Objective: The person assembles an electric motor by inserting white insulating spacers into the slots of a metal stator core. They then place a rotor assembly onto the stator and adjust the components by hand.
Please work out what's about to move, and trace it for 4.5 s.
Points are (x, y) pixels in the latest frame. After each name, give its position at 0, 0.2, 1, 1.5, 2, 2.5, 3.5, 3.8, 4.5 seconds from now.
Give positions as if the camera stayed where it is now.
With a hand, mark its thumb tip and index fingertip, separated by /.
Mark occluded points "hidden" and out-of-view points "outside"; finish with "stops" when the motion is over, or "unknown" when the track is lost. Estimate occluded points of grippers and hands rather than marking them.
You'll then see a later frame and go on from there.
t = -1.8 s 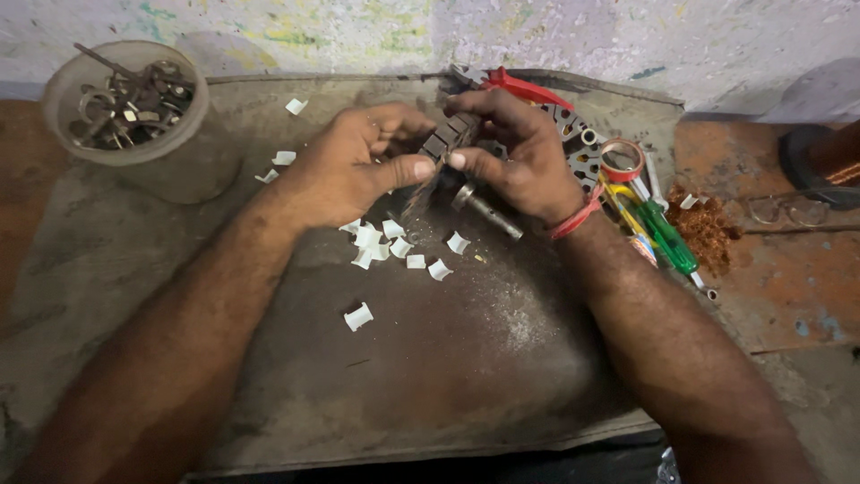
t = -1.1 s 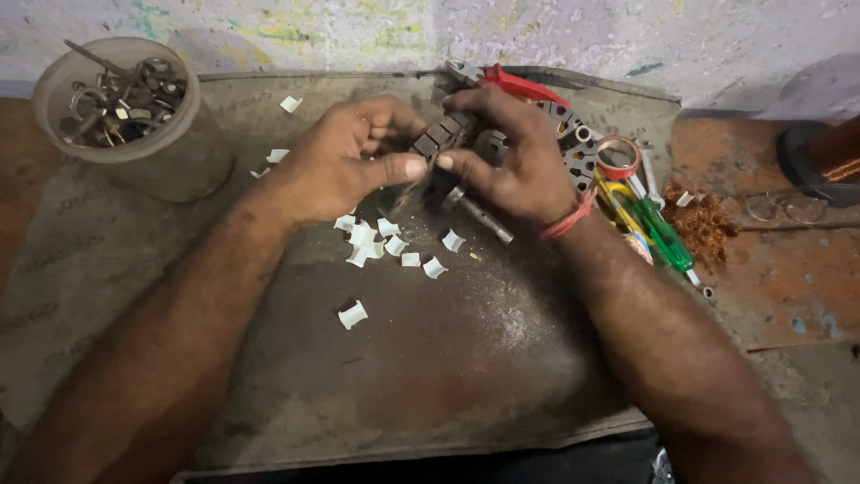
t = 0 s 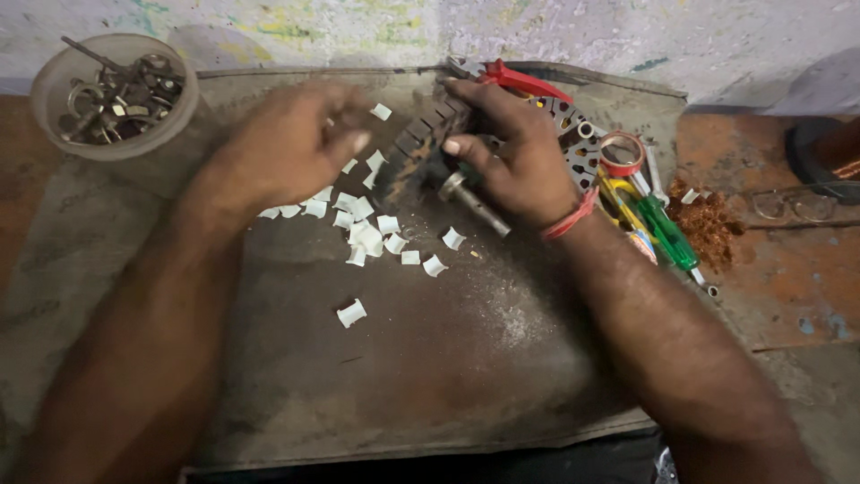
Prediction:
slotted metal stator core with shaft and bearing: (423, 148) (417, 141) (403, 135) (407, 139) (405, 158) (433, 164) stops
slotted metal stator core with long shaft: (559, 144) (559, 144) (666, 138) (642, 140) stops
small green piece of sandpaper: hidden (471, 166) (471, 166) (471, 166) (475, 150) (478, 133) hidden hidden hidden
left hand: (363, 145)/(365, 112) (407, 157)/(389, 120) (397, 127)/(383, 124) (385, 102)/(383, 126) (379, 98)/(370, 133) (422, 117)/(401, 119) (425, 125)/(399, 108) (420, 129)/(394, 112) (416, 127)/(397, 107)
right hand: (450, 144)/(453, 88) (467, 108)/(484, 66) (713, 90)/(715, 73) (506, 136)/(511, 117) (485, 131)/(491, 118) (490, 139)/(491, 122) (474, 141)/(484, 136) (469, 153)/(477, 148) (459, 171)/(465, 162)

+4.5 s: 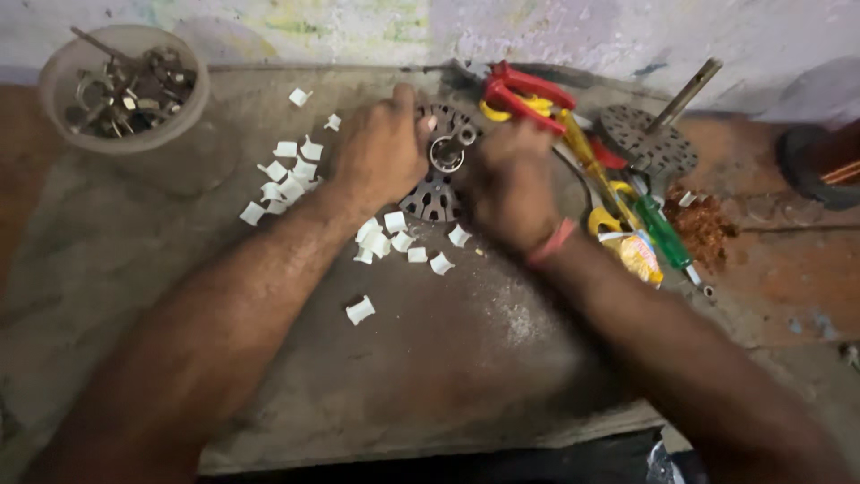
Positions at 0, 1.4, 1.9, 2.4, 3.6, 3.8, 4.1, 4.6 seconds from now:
right hand: (471, 168)/(477, 158) (475, 155)/(488, 152) (455, 188)/(472, 182) (477, 148)/(492, 146) (476, 159)/(495, 158) (468, 186)/(484, 177) (468, 188)/(486, 181) (470, 187)/(488, 171)

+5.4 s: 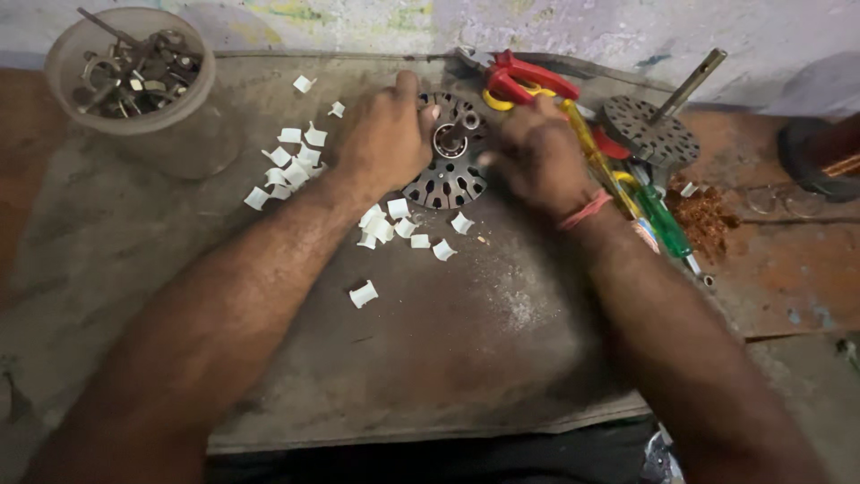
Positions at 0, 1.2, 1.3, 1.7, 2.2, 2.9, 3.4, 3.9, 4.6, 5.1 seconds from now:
right hand: (478, 168)/(492, 152) (468, 155)/(490, 151) (477, 138)/(499, 138) (464, 168)/(480, 158) (473, 144)/(491, 140) (478, 139)/(496, 138) (459, 181)/(473, 171) (478, 149)/(507, 148) (473, 181)/(492, 172) (487, 159)/(494, 146)

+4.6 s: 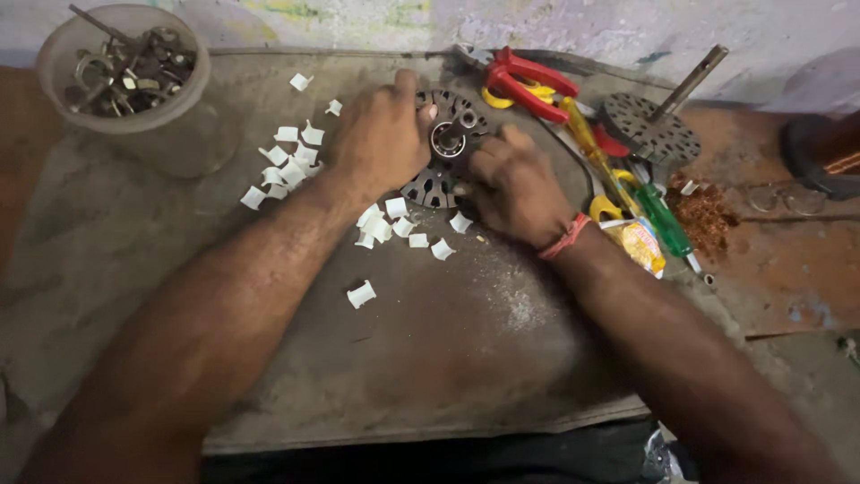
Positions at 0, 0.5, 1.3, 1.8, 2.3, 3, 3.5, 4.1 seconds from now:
left hand: (430, 112)/(411, 86) (429, 115)/(409, 91) (428, 112)/(407, 89) (429, 112)/(412, 89) (430, 114)/(409, 93) (431, 113)/(408, 92) (430, 111)/(411, 88) (402, 119)/(379, 103)
right hand: (472, 180)/(492, 171) (486, 158)/(494, 144) (464, 184)/(474, 173) (476, 158)/(500, 149) (456, 167)/(478, 157) (469, 151)/(487, 148) (463, 184)/(477, 166) (543, 106)/(555, 114)

